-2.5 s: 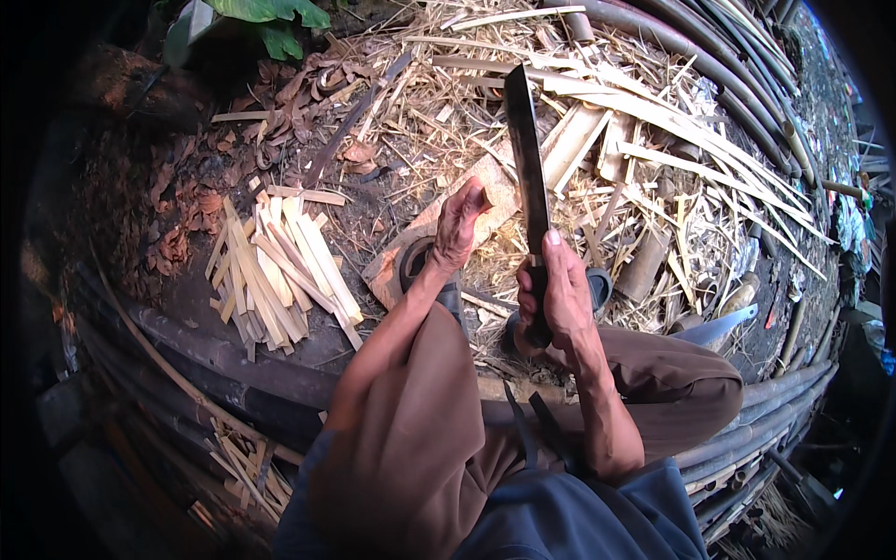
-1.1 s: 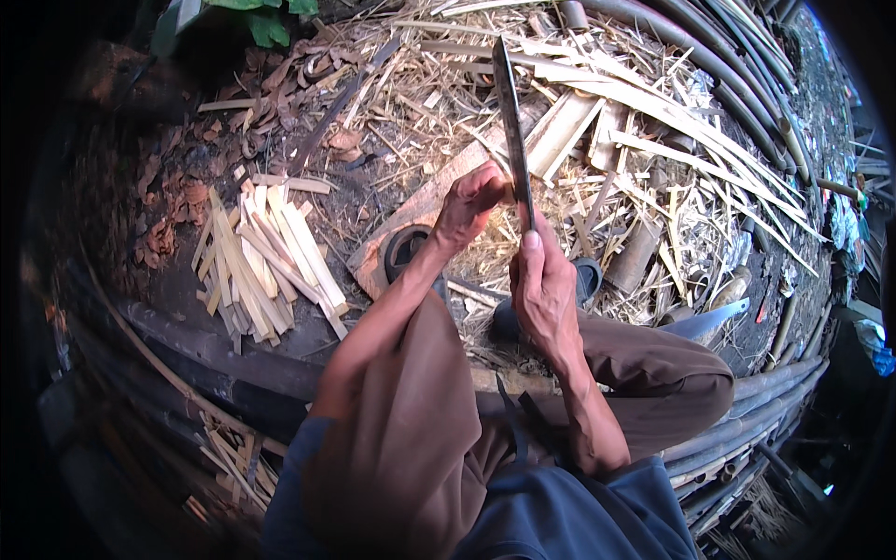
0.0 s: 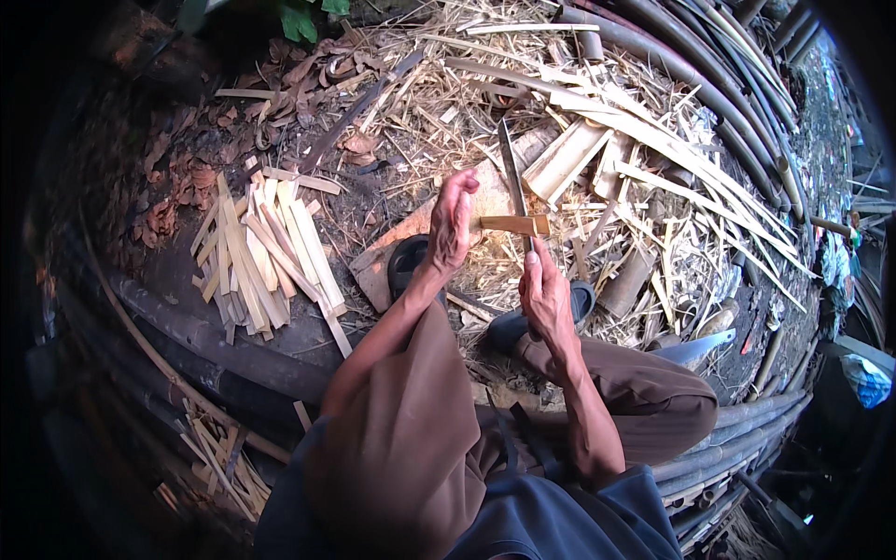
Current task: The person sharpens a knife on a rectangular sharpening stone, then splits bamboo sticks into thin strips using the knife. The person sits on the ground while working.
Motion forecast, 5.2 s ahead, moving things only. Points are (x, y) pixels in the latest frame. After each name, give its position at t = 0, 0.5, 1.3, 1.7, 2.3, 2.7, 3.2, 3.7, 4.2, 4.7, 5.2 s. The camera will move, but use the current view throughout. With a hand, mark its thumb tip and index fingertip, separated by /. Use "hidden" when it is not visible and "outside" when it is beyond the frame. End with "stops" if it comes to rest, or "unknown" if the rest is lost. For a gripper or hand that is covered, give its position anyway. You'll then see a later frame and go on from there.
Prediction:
machete with dark blade: (518, 199) (546, 193) (600, 177) (558, 177) (513, 164) (511, 196) (499, 202) (482, 200) (460, 196) (470, 236) (436, 228)
short flat bamboo strip: (512, 224) (535, 218) (485, 170) (507, 196) (499, 195) (508, 231) (503, 235) (493, 237) (448, 214) (435, 209) (421, 207)
short flat bamboo strip: hidden hidden hidden hidden hidden hidden hidden (524, 244) (491, 198) hidden hidden
left hand: (472, 196)/(478, 177) (508, 248)/(516, 219) (465, 189)/(468, 182) (483, 204)/(476, 212) (449, 177)/(456, 184) (541, 260)/(501, 246) (536, 272)/(501, 246) (517, 275)/(485, 229) (438, 221)/(442, 209) (422, 208)/(429, 213) (403, 207)/(412, 207)
right hand: (531, 258)/(535, 240) (536, 271)/(540, 236) (574, 256)/(581, 213) (532, 239)/(530, 215) (505, 248)/(519, 207) (498, 270)/(502, 248) (496, 273)/(500, 269) (487, 262)/(490, 260) (459, 241)/(469, 247) (472, 272)/(479, 279) (451, 284)/(461, 282)

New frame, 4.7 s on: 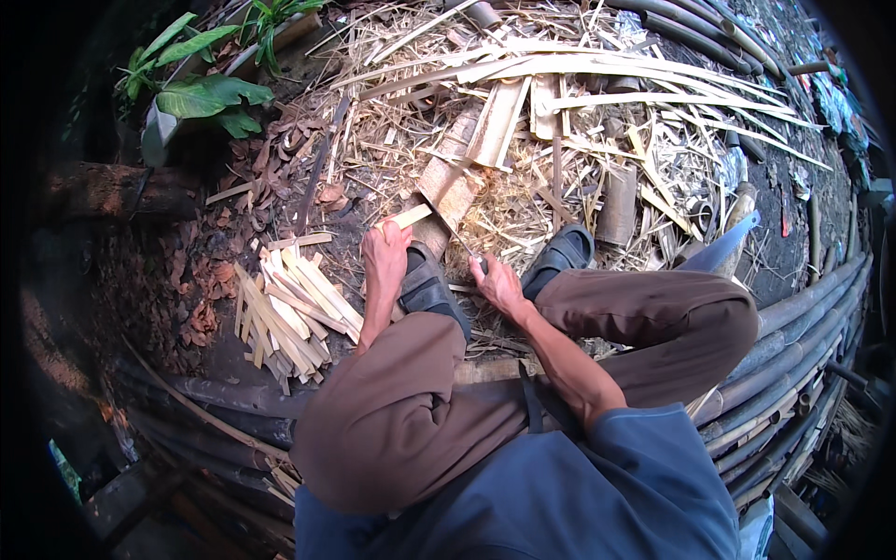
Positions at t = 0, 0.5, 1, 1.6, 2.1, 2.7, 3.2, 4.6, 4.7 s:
machete with dark blade: (451, 230) (411, 235) (420, 237) (443, 239) (410, 180) (473, 131) (409, 246) (540, 124) (541, 117)
short flat bamboo strip: (402, 220) (390, 225) (411, 225) (385, 227) (388, 224) (371, 235) (391, 225) (382, 258) (378, 258)
left hand: (388, 224)/(401, 226) (371, 230)/(384, 226) (380, 233)/(390, 226) (384, 219)/(386, 208) (367, 196)/(377, 187) (365, 208)/(373, 206) (400, 244)/(400, 237) (388, 268)/(400, 264) (382, 268)/(393, 264)
right hand: (463, 260)/(477, 264) (443, 277)/(455, 273) (455, 274)/(469, 274) (466, 263)/(477, 271) (396, 227)/(396, 214) (506, 205)/(505, 169) (468, 260)/(474, 246) (570, 164)/(578, 165) (575, 161)/(582, 160)

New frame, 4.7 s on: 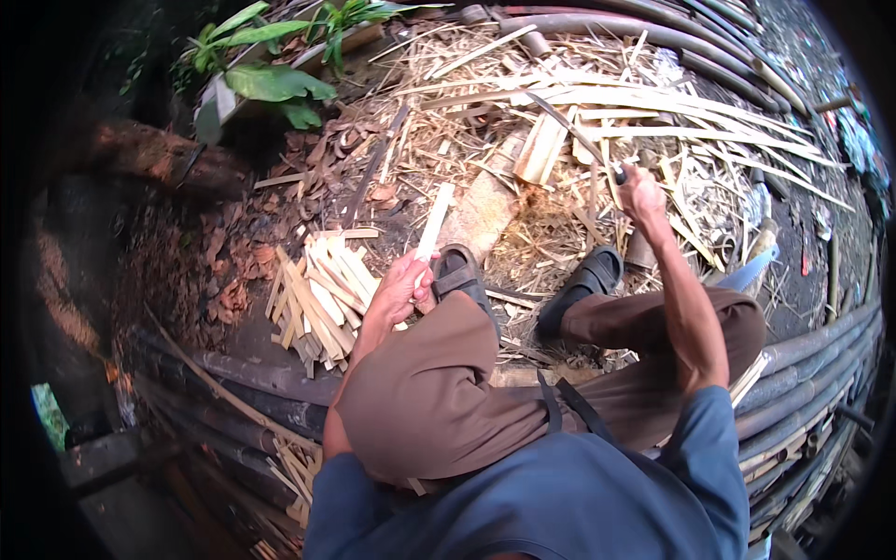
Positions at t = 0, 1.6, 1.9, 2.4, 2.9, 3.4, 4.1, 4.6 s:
machete with dark blade: (582, 139) (758, 127) (695, 119) (491, 236) (457, 241) (485, 242) (507, 173) (483, 164)
short flat bamboo strip: (428, 245) hidden (347, 280) stops
short flat bamboo strip: hidden hidden (532, 110) (444, 220) (451, 220) (431, 208) (439, 225) (438, 217)
left hand: (427, 260)/(437, 258) (582, 120)/(583, 113) (541, 110)/(537, 120) (423, 221)/(422, 204) (424, 220)/(399, 184) (448, 205)/(437, 189) (445, 234)/(450, 218) (429, 223)/(440, 219)
right hand: (611, 181)/(617, 181) (722, 166)/(724, 174) (686, 160)/(688, 161) (509, 264)/(521, 276) (501, 275)/(511, 291) (512, 274)/(517, 294) (521, 199)/(530, 186) (477, 211)/(477, 216)

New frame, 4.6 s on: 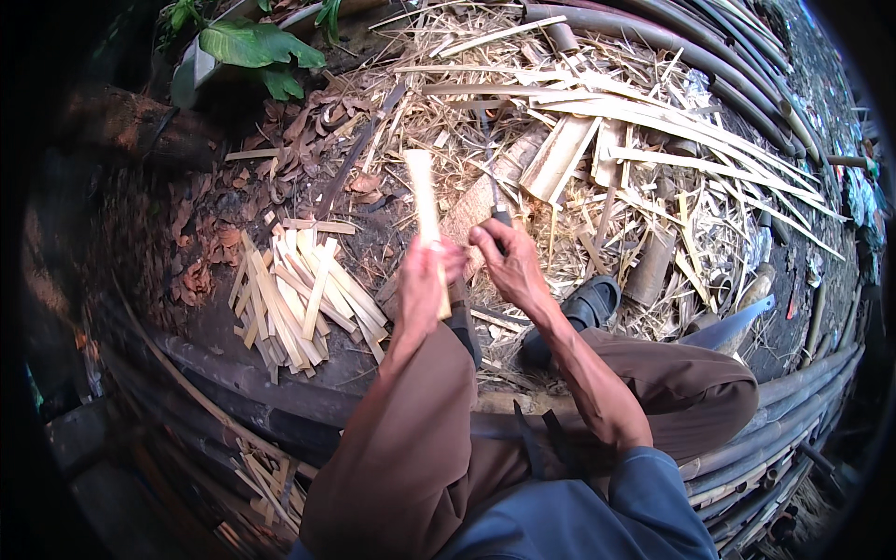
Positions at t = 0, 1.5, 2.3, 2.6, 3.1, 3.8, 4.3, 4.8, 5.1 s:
machete with dark blade: (493, 179) (646, 222) (572, 196) (500, 192) (487, 193) (475, 191) (506, 161) (549, 166) (534, 217)
wide curved bamboo section: (557, 157) (557, 157) (458, 184) (470, 200) (471, 209) (477, 200) (516, 157) (538, 176) (559, 178)
left hand: (420, 240)/(433, 236) (560, 198)/(546, 163) (474, 202)/(463, 191) (479, 216)/(474, 201) (480, 221)/(479, 209) (476, 216)/(465, 200) (484, 243)/(458, 192) (510, 208)/(507, 199) (454, 157)/(459, 156)
right hand: (478, 236)/(477, 239) (640, 266)/(624, 260) (582, 271)/(584, 240) (526, 262)/(519, 239) (505, 256)/(496, 238) (490, 262)/(502, 248) (517, 245)/(525, 233) (572, 233)/(584, 227) (550, 264)/(557, 259)

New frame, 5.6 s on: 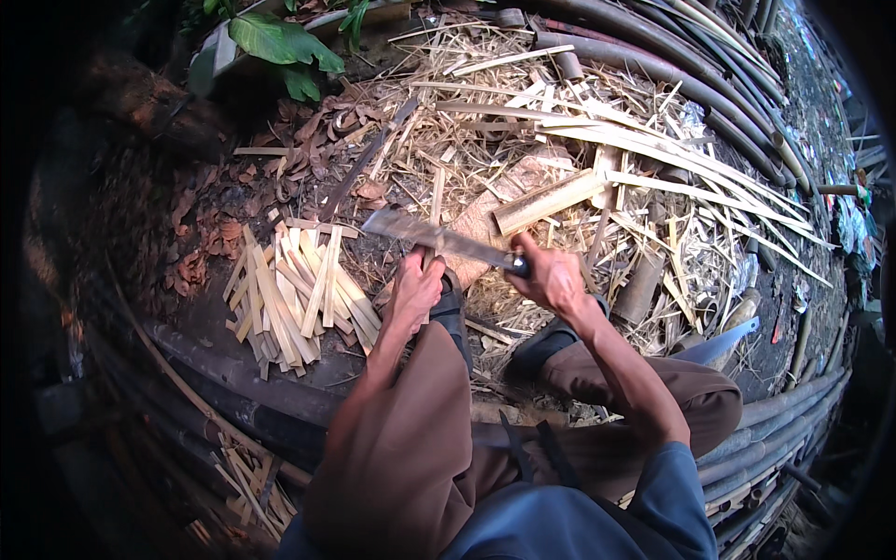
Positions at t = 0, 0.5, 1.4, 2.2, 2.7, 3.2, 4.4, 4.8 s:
machete with dark blade: (451, 244) (592, 172) (529, 169) (435, 237) (556, 166) (590, 171) (529, 166) (445, 224)
thick narrow bamboo slat: (431, 231) (428, 268) (453, 274) (426, 217) (431, 271) (445, 267) (455, 251) (451, 236)
left hand: (443, 263)/(436, 241) (423, 300)/(427, 277) (444, 268)/(457, 257) (437, 253)/(440, 250) (432, 276)/(443, 267) (431, 263)/(450, 250) (466, 281)/(466, 259) (460, 270)/(462, 251)
right hand: (508, 271)/(521, 257) (574, 214)/(582, 209) (551, 216)/(557, 210) (500, 256)/(512, 249) (575, 210)/(580, 210) (579, 224)/(582, 215) (556, 212)/(560, 213) (519, 233)/(526, 225)

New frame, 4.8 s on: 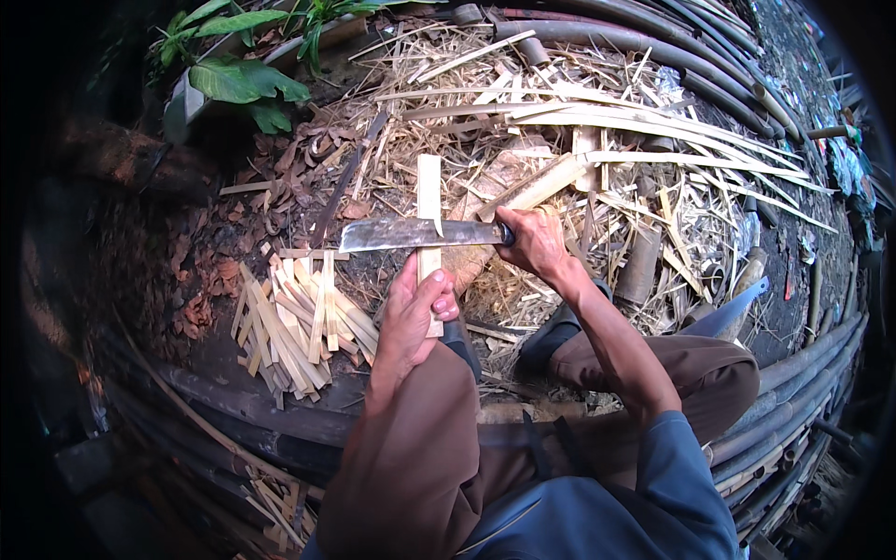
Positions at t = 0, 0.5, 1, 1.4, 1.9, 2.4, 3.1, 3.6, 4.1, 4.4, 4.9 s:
machete with dark blade: (427, 234) (524, 237) (496, 181) (460, 250) (411, 261) (448, 262) (442, 254) (465, 270) (359, 125) (425, 204) (506, 250)
thick narrow bamboo slat: (430, 248) (374, 222) (400, 241) (405, 241) (410, 248) (411, 247) (421, 251) (407, 249) (386, 287) (334, 253) (396, 232)
left hand: (444, 280)/(444, 260) (413, 226)/(393, 202) (385, 232)/(379, 225) (358, 239)/(377, 229) (371, 249)/(386, 256) (374, 249)/(386, 249) (381, 248)/(391, 243) (369, 246)/(379, 239) (361, 265)/(377, 254) (346, 249)/(338, 234) (397, 230)/(384, 216)
right hand: (503, 230)/(509, 221) (525, 279)/(527, 285) (481, 227)/(494, 211) (480, 297)/(501, 289) (444, 308)/(455, 304) (471, 292)/(483, 298) (461, 307)/(474, 305) (476, 301)/(485, 306) (406, 211)/(432, 188) (447, 239)/(457, 224) (504, 281)/(512, 286)

